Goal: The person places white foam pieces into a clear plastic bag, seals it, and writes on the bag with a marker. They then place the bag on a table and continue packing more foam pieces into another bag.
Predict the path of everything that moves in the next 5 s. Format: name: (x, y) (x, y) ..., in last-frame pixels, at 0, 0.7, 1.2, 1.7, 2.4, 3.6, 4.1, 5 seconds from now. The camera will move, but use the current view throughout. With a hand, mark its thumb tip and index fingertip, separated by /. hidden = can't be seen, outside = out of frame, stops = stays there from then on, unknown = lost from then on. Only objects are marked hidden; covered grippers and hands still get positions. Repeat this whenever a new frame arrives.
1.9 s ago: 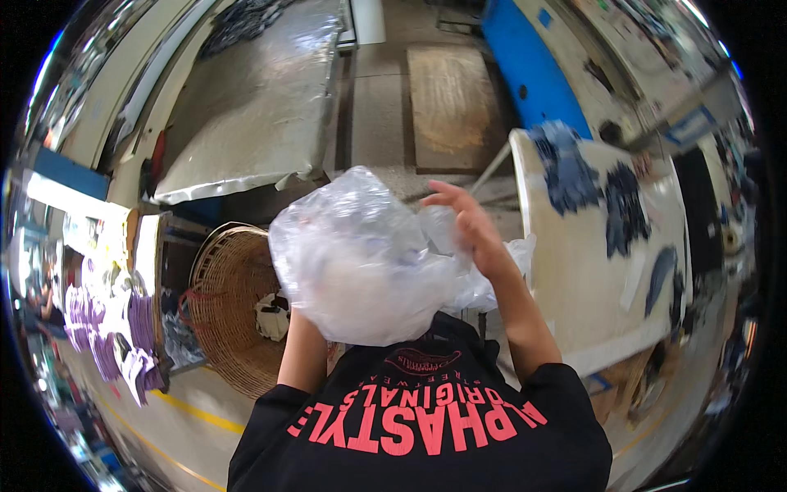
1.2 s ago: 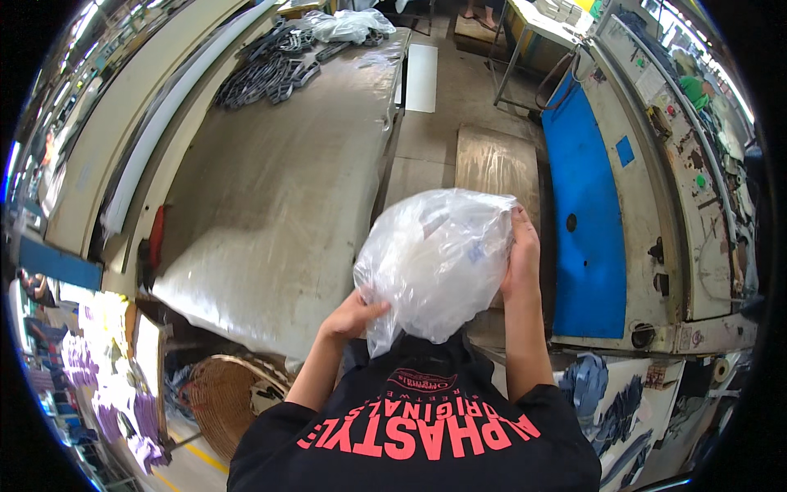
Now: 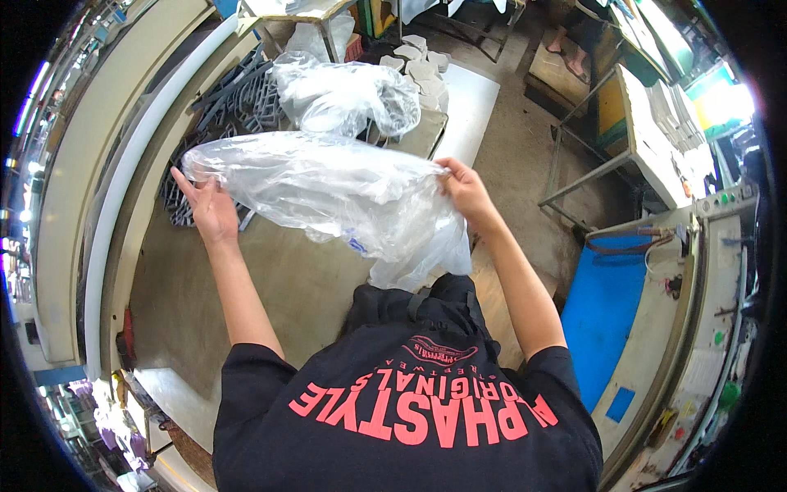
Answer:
clear plastic bag with blue writing: (322, 191) (343, 122) (343, 122) (343, 122) (343, 122) (343, 122) (343, 122) (327, 229)
plain clear plastic bag: (424, 258) (500, 98) (471, 106) (553, 64) (550, 35) (514, 56) (466, 52) (427, 55)
left hand: (208, 178)/(189, 165) (424, 132)/(429, 132) (457, 103)/(452, 104) (556, 91)/(545, 94) (538, 6)/(550, 10) (457, 58)/(441, 48) (448, 76)/(439, 63) (387, 211)/(362, 215)
right hand: (435, 170)/(427, 168) (480, 61)/(471, 70) (484, 35)/(478, 37) (548, 25)/(539, 23) (573, 78)/(557, 78) (558, 37)/(554, 38) (474, 37)/(469, 40) (446, 15)/(439, 20)

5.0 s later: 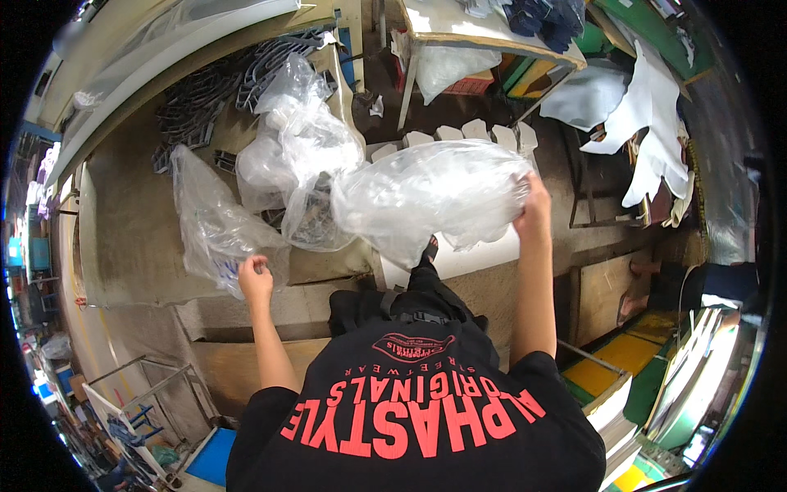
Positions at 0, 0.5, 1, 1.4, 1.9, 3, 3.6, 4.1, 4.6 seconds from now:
clear plastic bag with blue writing: (221, 234) (238, 270) (377, 218) (338, 244) (318, 253) (272, 211) (269, 188) (287, 212) (389, 215)
plain clear plastic bag: (433, 197) (446, 172) (450, 157) (449, 201) (479, 139) (379, 130) (328, 161) (399, 195) (455, 167)
left hand: (270, 268)/(253, 250) (291, 260)/(281, 258) (415, 202)/(382, 171) (309, 227)/(309, 232) (237, 267)/(227, 269) (244, 150)/(251, 150) (295, 145)/(301, 151) (363, 176)/(364, 164) (392, 185)/(368, 150)
right hand: (529, 172)/(515, 169) (518, 134)/(502, 126) (428, 198)/(419, 194) (480, 217)/(476, 183) (513, 132)/(495, 135) (398, 130)/(400, 124) (306, 163)/(304, 160) (427, 159)/(420, 158) (419, 184)/(417, 179)

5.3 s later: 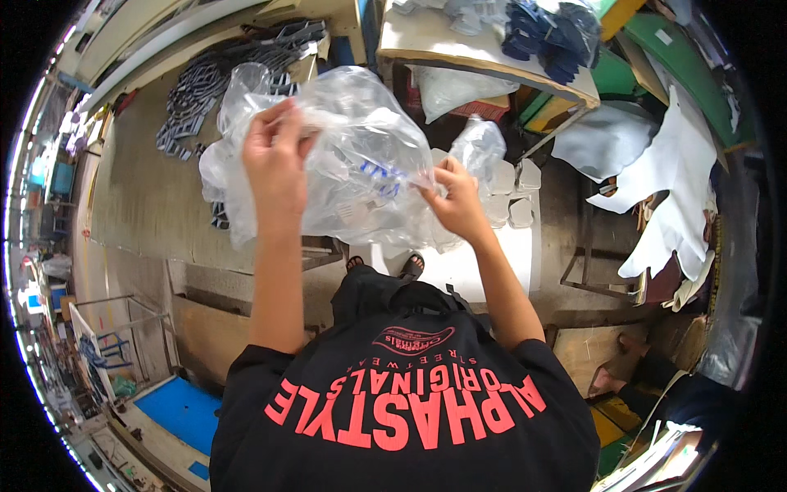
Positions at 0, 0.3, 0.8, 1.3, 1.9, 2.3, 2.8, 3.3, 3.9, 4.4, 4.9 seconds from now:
clear plastic bag with blue writing: (350, 166) (422, 181) (408, 178) (396, 134) (370, 144) (344, 133) (413, 137) (410, 137) (326, 134) (303, 233) (329, 363)
plain clear plastic bag: (473, 160) (488, 177) (510, 206) (485, 207) (503, 204) (491, 210) (512, 223) (506, 224) (496, 219) (356, 280) (373, 341)
left hand: (297, 112)/(294, 105) (324, 133)/(287, 86) (331, 84)/(328, 92) (311, 60)/(306, 77) (270, 35)/(277, 46) (264, 44)/(264, 49) (271, 67)/(258, 74) (265, 86)/(256, 90) (247, 146)/(280, 129) (270, 247)/(296, 220) (321, 406)/(296, 378)
right hand: (410, 195)/(415, 180) (479, 182)/(485, 196) (493, 246)/(508, 195) (452, 230)/(492, 172) (542, 190)/(543, 167) (424, 240)/(437, 176) (562, 141)/(544, 148) (562, 146)/(544, 147) (480, 165)/(474, 145) (323, 218)/(309, 214) (339, 357)/(313, 346)

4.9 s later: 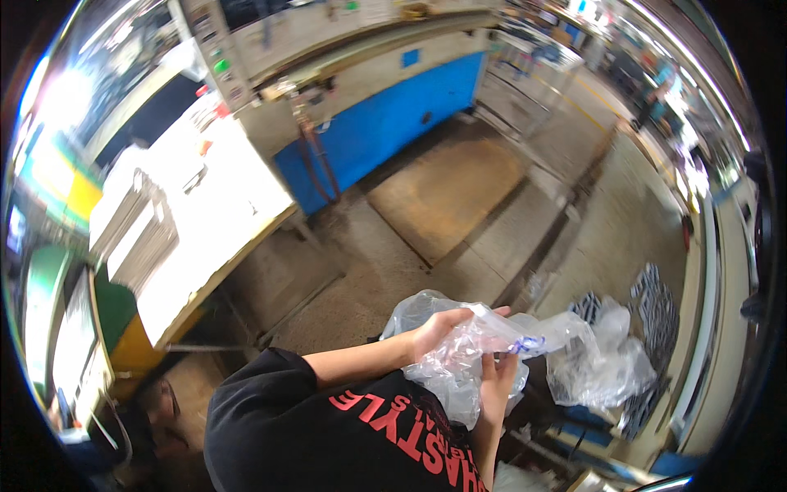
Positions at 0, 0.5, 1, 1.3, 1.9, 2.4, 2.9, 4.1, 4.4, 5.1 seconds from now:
clear plastic bag with blue writing: (492, 344) (328, 243) (235, 236) (239, 225) (246, 229) (237, 224) (235, 227) (236, 228) (236, 228) (229, 221)
plain clear plastic bag: (424, 338) (416, 283) (342, 232) (334, 201) stops
bundle of orange fabric pieces: (205, 148) (205, 148) (205, 148) (205, 148) (205, 148) (205, 148) (205, 148) (205, 148) (204, 153) (216, 164)
left hand: (475, 313)/(506, 313) (282, 240)/(303, 222) (177, 250)/(161, 241) (237, 236)/(223, 223) (236, 246)/(221, 232) (223, 227)/(223, 219) (243, 236)/(244, 231) (243, 234)/(244, 230) (242, 234)/(244, 229) (228, 218)/(230, 216)
right hand: (483, 349)/(499, 331) (325, 260)/(328, 252) (258, 234)/(255, 223) (251, 218)/(248, 210) (290, 249)/(286, 250) (254, 258)/(260, 266) (211, 165)/(210, 164) (202, 132)/(202, 129) (207, 156)/(207, 150) (223, 148)/(222, 152)

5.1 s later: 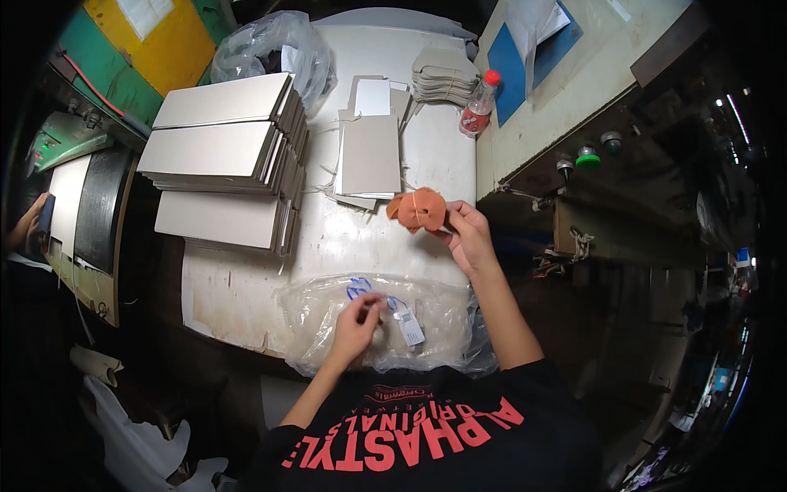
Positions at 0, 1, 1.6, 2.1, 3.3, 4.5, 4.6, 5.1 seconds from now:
bundle of orange fabric pieces: (418, 210) (392, 259) (416, 179) stops
single orange fabric piece: hidden (517, 223) (453, 255) (454, 257) (439, 261) (442, 282) stops
plastic bottle with red cap: (480, 105) (480, 105) (480, 105) (480, 105) (464, 100) (365, 239) stops
left hand: (378, 308)/(381, 297) (383, 251)/(387, 243) (437, 252)/(437, 227) (440, 265)/(441, 255) (474, 125)/(461, 88) (379, 249)/(406, 226) stops
right hand: (446, 207)/(439, 209) (511, 229)/(514, 232) (468, 257)/(477, 248) (469, 247)/(464, 243) (439, 245)/(440, 242) (450, 261)/(445, 250) stops

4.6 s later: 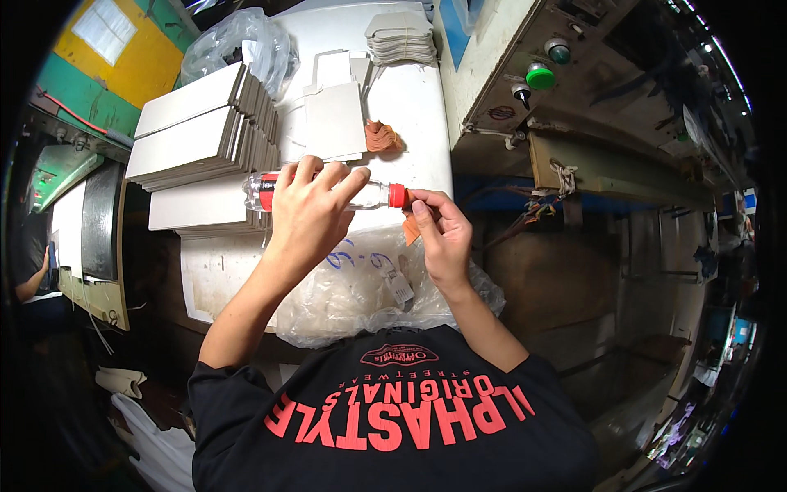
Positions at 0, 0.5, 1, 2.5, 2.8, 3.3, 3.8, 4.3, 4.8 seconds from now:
single orange fabric piece: (411, 229) (411, 228) (447, 205) (354, 261) (360, 256) (358, 236) (358, 243) (358, 265) (365, 251)
plastic bottle with red cap: (327, 193) (327, 192) (375, 123) (410, 86) stops
left hand: (342, 201)/(363, 174) (344, 197)/(364, 175) (398, 133)/(381, 113) (356, 280)/(338, 241) (369, 288)/(336, 241) (369, 291)/(338, 236) unknown
right hand: (415, 205)/(409, 194) (415, 204)/(409, 194) (460, 187)/(447, 180) (362, 270)/(354, 263) (366, 258)/(360, 252) (366, 254)/(357, 247) (366, 253)/(357, 248) (369, 266)/(360, 262) (377, 263)/(367, 257)

